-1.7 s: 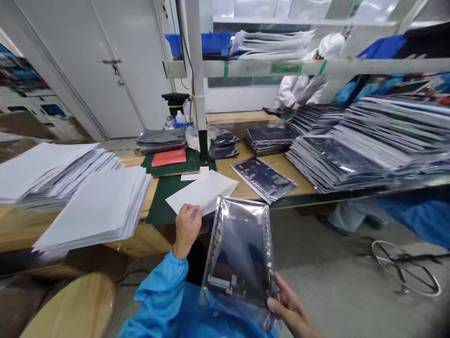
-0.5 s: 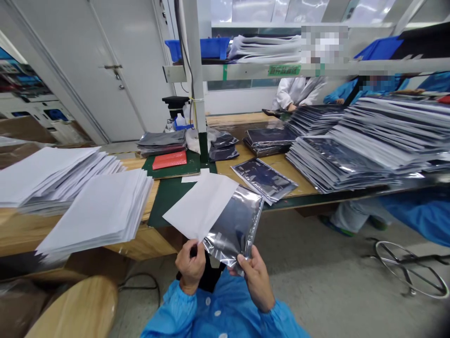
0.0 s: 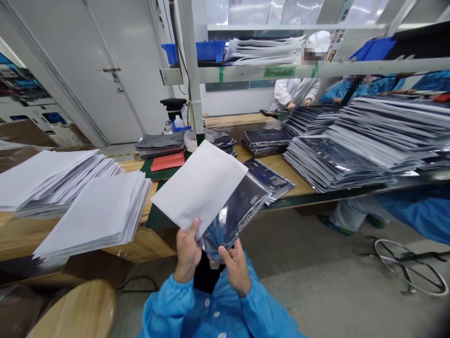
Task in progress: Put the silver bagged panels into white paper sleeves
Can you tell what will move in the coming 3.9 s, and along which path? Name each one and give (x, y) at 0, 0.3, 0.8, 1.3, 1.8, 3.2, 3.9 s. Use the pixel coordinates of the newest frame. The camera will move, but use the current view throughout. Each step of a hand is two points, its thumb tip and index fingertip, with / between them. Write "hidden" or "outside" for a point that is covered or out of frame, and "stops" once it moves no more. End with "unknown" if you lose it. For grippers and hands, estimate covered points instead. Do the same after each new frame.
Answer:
silver bagged panel: (232, 211) (212, 207) (207, 204) hidden hidden hidden hidden
white paper sleeve: (200, 188) (198, 169) (204, 176) (205, 197) (208, 198) (212, 208) (215, 216)
left hand: (195, 215)/(196, 212) (175, 197)/(176, 194) (178, 196)/(177, 192) (186, 205)/(184, 198) (188, 209)/(186, 204) (199, 228)/(202, 233) (177, 215)/(183, 216)
right hand: (219, 243)/(221, 235) (247, 200)/(260, 183) (240, 193)/(238, 189) (237, 205)/(237, 205) (236, 209)/(234, 208) (221, 223)/(223, 226) (227, 234)/(225, 234)

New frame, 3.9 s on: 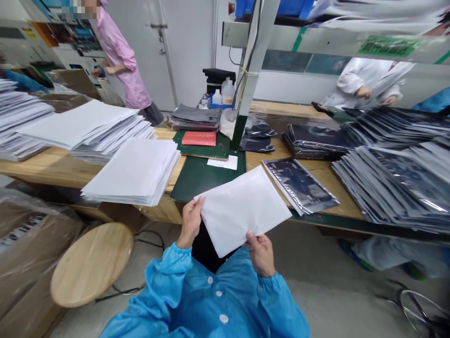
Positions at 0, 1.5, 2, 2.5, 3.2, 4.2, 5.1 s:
white paper sleeve: (241, 208) (122, 168) stops
silver bagged panel: (300, 185) (300, 185) (299, 184) (298, 183) (259, 209) (294, 210) (288, 254)
white paper sleeve: hidden hidden hidden hidden (234, 202) (232, 179) (238, 188)
left hand: (203, 196)/(206, 197) (172, 206)/(169, 197) unknown

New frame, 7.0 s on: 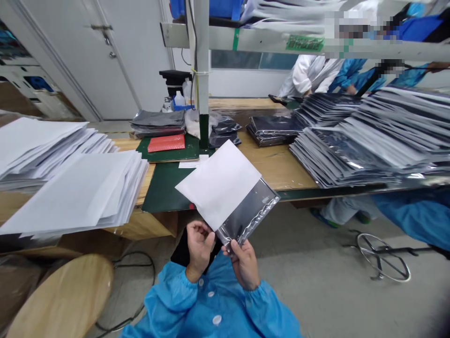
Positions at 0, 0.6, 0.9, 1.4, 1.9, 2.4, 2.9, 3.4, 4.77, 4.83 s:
silver bagged panel: (243, 208) (217, 193) (214, 193) (217, 193) (216, 197) (217, 201) (218, 206) (224, 219) hidden hidden
white paper sleeve: (219, 184) (211, 166) (211, 165) (219, 162) (219, 174) (221, 186) (218, 188) (219, 198) (202, 201) (206, 202)
left hand: (212, 231)/(204, 223) (182, 179)/(181, 174) (188, 183)/(187, 180) (190, 181)/(186, 176) (191, 188)/(189, 182) (193, 196)/(190, 190) (193, 196)/(191, 190) (192, 220)/(183, 209) unknown
right hand: (232, 239)/(230, 237) (258, 183)/(269, 164) (249, 182)/(249, 180) (253, 182)/(254, 181) (248, 189)/(246, 181) (244, 195)/(242, 193) (253, 191)/(250, 194) (259, 207)/(261, 208) (258, 209)/(250, 207) (252, 210)/(242, 209)

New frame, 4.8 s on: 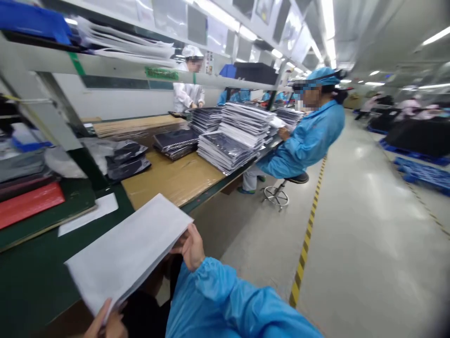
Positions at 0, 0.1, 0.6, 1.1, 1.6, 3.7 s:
white paper sleeve: (129, 252) (135, 249) (151, 251) (149, 273) outside outside
right hand: (187, 221)/(181, 224) (182, 227)/(175, 231) (166, 254)/(171, 260) (162, 282)/(160, 277) (160, 286)/(162, 282) (254, 144)/(244, 151)

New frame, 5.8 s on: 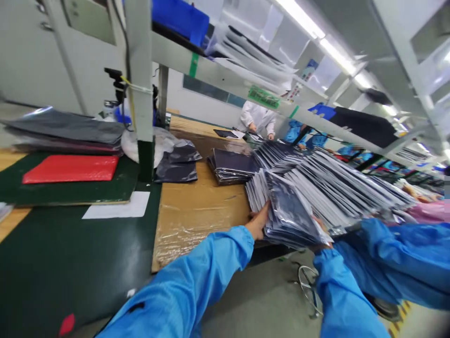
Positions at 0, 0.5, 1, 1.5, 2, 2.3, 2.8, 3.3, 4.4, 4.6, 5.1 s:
stack of bagged panels and sleeves: (292, 216) (257, 226) (188, 244) (173, 273) (181, 255) stops
silver bagged panel: (292, 207) (256, 210) (184, 218) (183, 229) (306, 260) outside outside hidden outside outside outside
white paper sleeve: hidden hidden (230, 249) (190, 244) (138, 237) (132, 257) (37, 281) (23, 316) outside outside outside

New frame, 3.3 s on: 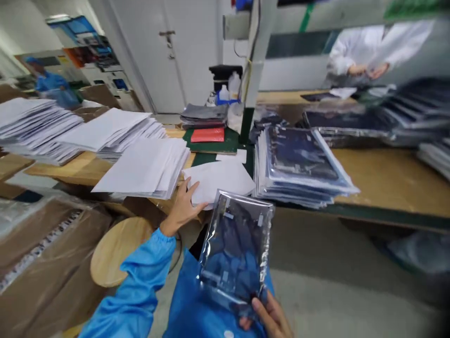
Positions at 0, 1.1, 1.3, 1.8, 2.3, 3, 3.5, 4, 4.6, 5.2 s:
silver bagged panel: hidden (210, 256) (223, 252) (231, 227) (220, 202) hidden hidden hidden hidden hidden
white paper sleeve: (219, 180) (203, 196) (204, 202) (204, 203) (185, 179) (207, 180) (205, 177) (214, 196) (120, 167) (129, 164)
left hand: (203, 199)/(199, 182) (184, 212)/(178, 206) (184, 219)/(184, 215) (197, 246)/(193, 240) (181, 205)/(176, 198) (192, 194)/(187, 188) (185, 190)/(183, 191) (208, 215)/(211, 218) (148, 172)/(152, 177) (160, 194)/(169, 204)

